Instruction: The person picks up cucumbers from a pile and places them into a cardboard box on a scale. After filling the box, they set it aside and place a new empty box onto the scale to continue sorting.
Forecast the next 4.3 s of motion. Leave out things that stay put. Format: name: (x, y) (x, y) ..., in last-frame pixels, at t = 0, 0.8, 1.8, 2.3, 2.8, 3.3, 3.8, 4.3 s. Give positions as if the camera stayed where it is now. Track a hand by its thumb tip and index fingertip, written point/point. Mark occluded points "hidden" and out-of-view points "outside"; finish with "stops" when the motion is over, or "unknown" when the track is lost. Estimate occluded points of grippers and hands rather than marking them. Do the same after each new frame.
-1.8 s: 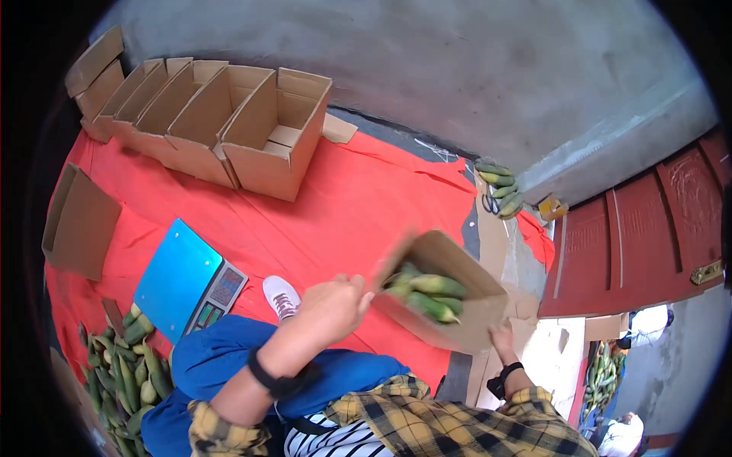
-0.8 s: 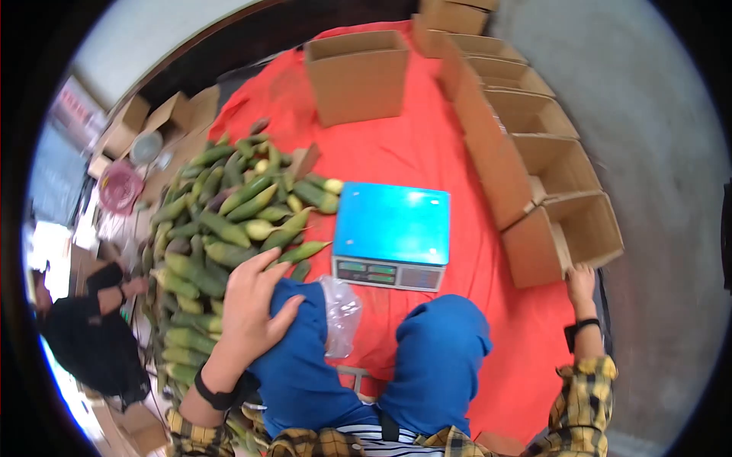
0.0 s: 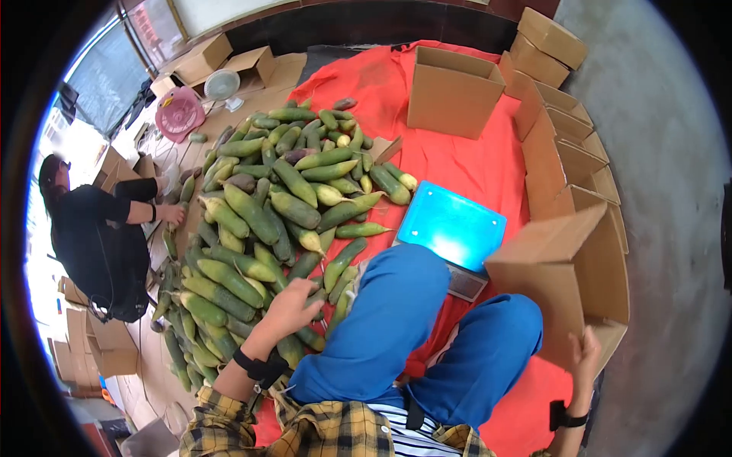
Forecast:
open cardboard box: (560, 286) (452, 203) (472, 203) (489, 204) (498, 209) (495, 207) (479, 203) (475, 198)
green radish with hairy root: (206, 308) (206, 308) (208, 310) (292, 223) (501, 201) (482, 223) (468, 239) (468, 239)
left hand: (319, 300)/(314, 284) (289, 343)/(281, 335) (207, 302)/(207, 308) (291, 236)/(285, 215) (496, 212)/(505, 185) (493, 211)/(504, 196) (308, 283)/(303, 277) (345, 325)/(334, 312)
right hand: (572, 335)/(580, 338) (491, 242)/(491, 221) (503, 252)/(502, 231) (500, 246)/(504, 243) (500, 250)/(499, 246) (498, 254)/(497, 249) (498, 249)/(501, 246) (497, 246)/(502, 243)

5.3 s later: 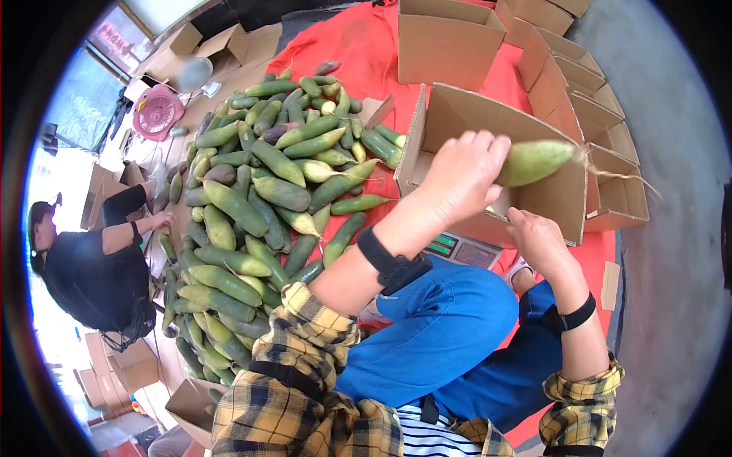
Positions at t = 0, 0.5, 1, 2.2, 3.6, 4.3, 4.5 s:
open cardboard box: (494, 166) (485, 169) (476, 162) (472, 163) (491, 166) (474, 165) (472, 165)
green radish with long root: (533, 162) (496, 204) stops
dark green radish: hidden hidden hidden hidden (495, 187) (470, 177) (470, 177)
long green radish: hidden hidden hidden hidden (229, 251) (247, 253) (251, 254)
large thick green radish: (236, 207) (236, 207) (250, 207) stops
left hand: (493, 187)/(500, 144) (296, 223)/(282, 213) (274, 209)/(257, 223) (278, 185)/(275, 164) (477, 203)/(476, 157) (260, 257)/(258, 241) (260, 257)/(259, 241)

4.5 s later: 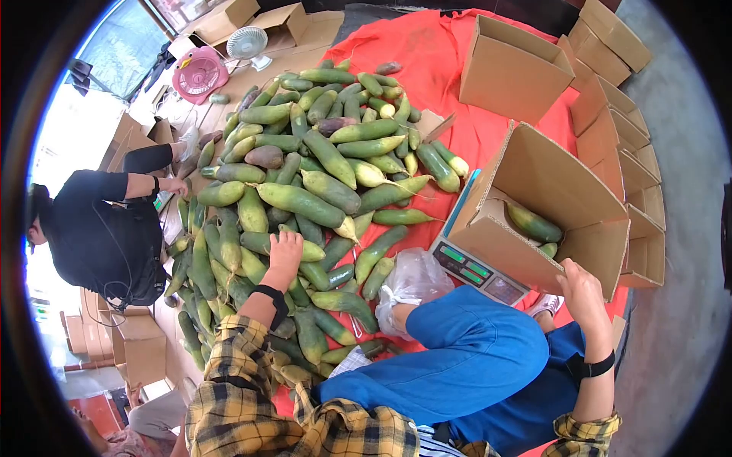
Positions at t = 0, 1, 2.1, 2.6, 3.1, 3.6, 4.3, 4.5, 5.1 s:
open cardboard box: (538, 213) (550, 217) (534, 216) (535, 217) (541, 217) (555, 217) (538, 210) (539, 210) (560, 222)
long green radish: (282, 246) (540, 237) stops
dark green radish with brownish end: hidden hidden hidden hidden (388, 196) (551, 220) stops
large thick green radish: (301, 205) (301, 205) (301, 205) (301, 205) (301, 205) (301, 205) (302, 205) (304, 206) (339, 215)
left hand: (293, 251)/(295, 235) (508, 281)/(521, 244) (265, 269)/(269, 256) (268, 270)/(272, 255) (308, 208)/(321, 185) (462, 263)/(452, 232) (304, 217)/(304, 196) (291, 200)/(298, 181) (326, 236)/(330, 195)

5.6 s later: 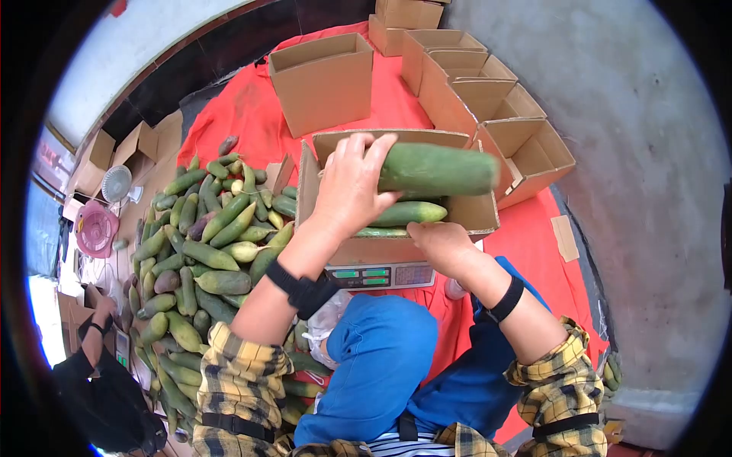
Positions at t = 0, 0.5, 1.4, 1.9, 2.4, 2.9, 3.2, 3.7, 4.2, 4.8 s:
open cardboard box: (396, 197) (392, 197) (302, 271) (392, 204) (396, 201) (382, 205) (376, 205) (389, 197) (393, 196) (392, 191)
large thick green radish: (429, 169) (345, 212) stops
green radish with pale tip: hidden hidden (224, 352) (245, 343) (311, 135) (367, 193) stops
curved green radish: (296, 363) (296, 363) (296, 363) (296, 363) (296, 363) (296, 363) (296, 363) (289, 367) (241, 271) (243, 302)
left hand: (390, 194)/(385, 139) (298, 357)/(285, 334) (242, 347)/(231, 342) (225, 343)/(225, 338) (274, 141)/(274, 118) (272, 352)/(263, 337) (283, 378)/(270, 357) (287, 380)/(278, 361) (222, 319)/(199, 288) (238, 335)/(212, 312)

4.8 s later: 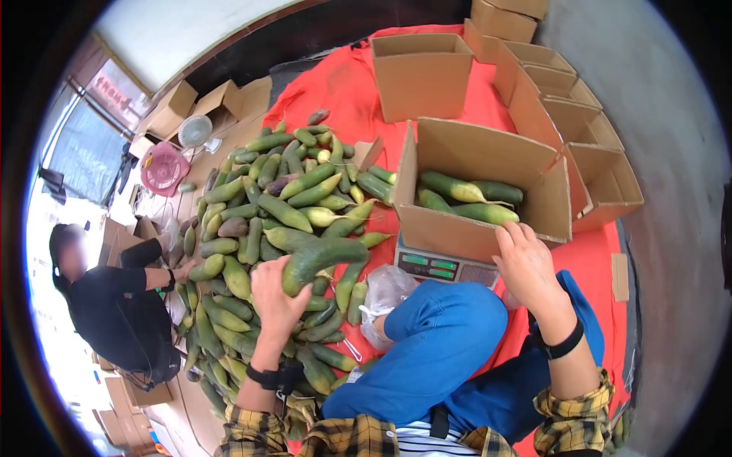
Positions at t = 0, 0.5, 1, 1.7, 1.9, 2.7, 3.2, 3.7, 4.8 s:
curved green radish: (321, 256) (327, 152) (360, 154) (354, 167) stops
light green radish: (271, 320) (271, 320) (271, 320) (271, 320) (271, 318) (444, 151) (464, 194) stops
left hand: (306, 286)/(288, 258) (321, 172)/(302, 157) (355, 176)/(352, 164) (295, 326)/(283, 317) (275, 311)/(258, 310) (455, 185)/(451, 128) (327, 352)/(315, 331) (262, 355)/(261, 339) (363, 151)/(337, 120)
right hand: (498, 259)/(502, 233) (503, 263)/(501, 226) (501, 252)/(494, 218) (507, 263)/(497, 231) (505, 259)/(499, 234) (504, 247)/(505, 233) (503, 251)/(500, 227) (504, 253)/(505, 237) (503, 255)/(510, 244)

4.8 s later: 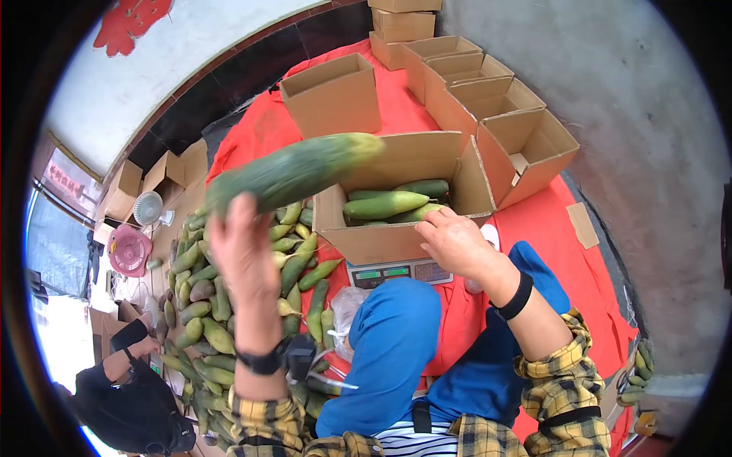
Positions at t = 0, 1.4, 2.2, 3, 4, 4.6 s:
open cardboard box: (403, 197) (403, 206) (403, 206) (405, 196) (556, 410) (548, 411)
long dark green radish: (295, 171) (405, 182) (405, 182) (405, 182) hidden hidden
left hand: (248, 202)/(232, 182) (323, 311)/(311, 282) (314, 300)/(307, 269) (327, 192)/(308, 202) (563, 394)/(563, 389) (441, 255)/(433, 252)
right hand: (425, 247)/(427, 234) (529, 341)/(531, 335) outside (501, 190)/(514, 208) (553, 456)/outside (597, 292)/(600, 292)

